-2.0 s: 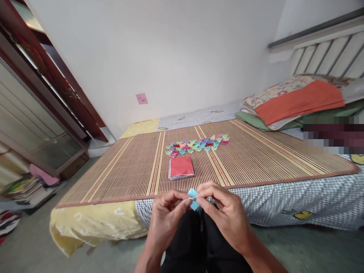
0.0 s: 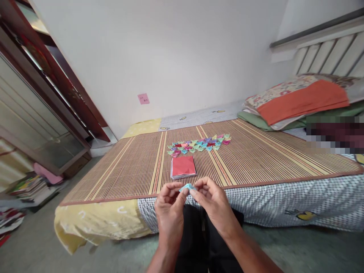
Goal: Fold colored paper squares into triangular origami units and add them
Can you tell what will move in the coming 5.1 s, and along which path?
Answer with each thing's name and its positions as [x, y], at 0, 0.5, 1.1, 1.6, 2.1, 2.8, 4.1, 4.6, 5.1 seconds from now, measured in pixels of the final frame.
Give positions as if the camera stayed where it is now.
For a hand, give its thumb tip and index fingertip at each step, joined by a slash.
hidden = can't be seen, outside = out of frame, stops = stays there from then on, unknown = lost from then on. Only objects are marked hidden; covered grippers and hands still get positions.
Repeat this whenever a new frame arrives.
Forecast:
left hand: [188, 187]/[183, 187] [189, 188]/[185, 183] [189, 189]/[190, 193] [192, 192]/[193, 197] [189, 190]/[185, 191] [191, 194]/[191, 188] [190, 196]/[186, 199] [190, 195]/[184, 201] [188, 194]/[182, 196]
right hand: [189, 189]/[194, 190] [191, 188]/[198, 199] [194, 189]/[200, 200] [194, 192]/[202, 203] [189, 196]/[195, 196] [200, 193]/[196, 200] [193, 192]/[194, 200] [191, 192]/[194, 200] [189, 190]/[189, 188]

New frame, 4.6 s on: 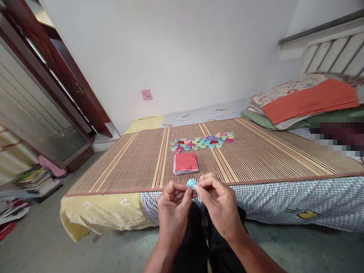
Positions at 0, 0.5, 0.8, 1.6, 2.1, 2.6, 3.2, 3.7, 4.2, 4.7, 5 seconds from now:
light blue origami piece: [192, 184] [192, 184] [192, 187] [194, 187] [197, 190] [197, 195] [202, 200] [201, 196] stops
left hand: [196, 187]/[189, 193] [194, 186]/[187, 188] [197, 189]/[192, 187] [196, 187]/[195, 193] [194, 187]/[193, 191] [200, 196]/[193, 196] [208, 197]/[203, 204] [204, 194]/[199, 196] [204, 195]/[203, 197] [202, 194]/[200, 193] [198, 191]/[197, 195]
right hand: [196, 185]/[199, 192] [194, 183]/[194, 181] [197, 185]/[196, 191] [199, 187]/[202, 199] [201, 189]/[204, 201] [203, 194]/[197, 196] [206, 191]/[205, 201] [212, 189]/[210, 195] [211, 189]/[208, 194] [207, 192]/[205, 197] [207, 190]/[203, 195]

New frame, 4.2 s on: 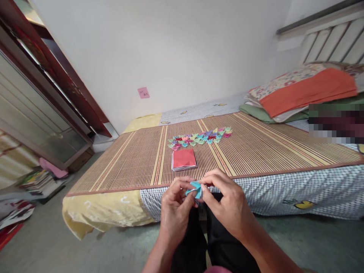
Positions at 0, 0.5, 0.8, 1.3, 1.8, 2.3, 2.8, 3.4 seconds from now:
left hand: [198, 190]/[197, 191] [196, 188]/[194, 188] [192, 186]/[192, 190] [193, 185]/[193, 182] [193, 187]/[194, 186] [191, 185]/[191, 189] [186, 181]/[186, 178] [184, 176]/[199, 178]
right hand: [205, 184]/[202, 189] [201, 187]/[199, 191] [201, 185]/[197, 189] [202, 186]/[200, 192] [203, 185]/[199, 192] [201, 189]/[197, 197] [202, 186]/[200, 193] [202, 185]/[198, 186]

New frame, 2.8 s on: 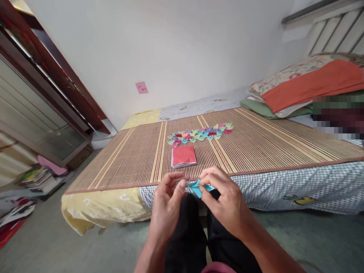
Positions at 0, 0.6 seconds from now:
left hand: [186, 180]/[186, 177] [184, 175]/[199, 176]
right hand: [203, 185]/[201, 193] [203, 184]/[198, 185]

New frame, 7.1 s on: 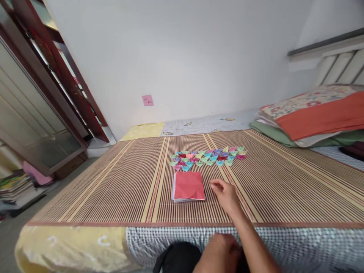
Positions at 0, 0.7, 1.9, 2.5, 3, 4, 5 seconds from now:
red paper square: [189, 186] [189, 183] [189, 183] [198, 204] [216, 222] [219, 226] [241, 264]
left hand: [242, 244]/[240, 232] [193, 198]/[194, 189] [191, 191]/[193, 188] [195, 198]/[195, 193] [193, 220]/[185, 231] [198, 242]/[188, 247] outside/[237, 256]
right hand: [210, 184]/[207, 183] [202, 194]/[201, 190] [202, 196]/[201, 192] [227, 193]/[213, 189] [236, 214]/[231, 214] [251, 240]/[249, 241] [270, 265]/[262, 236]

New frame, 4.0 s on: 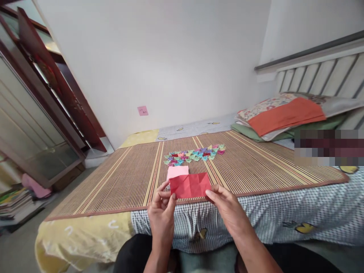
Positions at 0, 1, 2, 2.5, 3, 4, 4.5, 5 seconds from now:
red paper square: [190, 186] [198, 198] [191, 198] [190, 198] [190, 192] [199, 200] [214, 226] [196, 197]
left hand: [177, 192]/[172, 198] [201, 200]/[198, 197] [195, 199]/[195, 212] [193, 199]/[191, 211] [192, 198]/[196, 199] [202, 203]/[202, 203] [204, 210]/[206, 216] [193, 198]/[196, 202]
right hand: [206, 189]/[209, 194] [210, 194]/[212, 187] [214, 189]/[214, 192] [215, 206]/[200, 201] [209, 195]/[212, 206] [204, 200]/[203, 203] [209, 206]/[210, 212] [210, 193]/[212, 201]

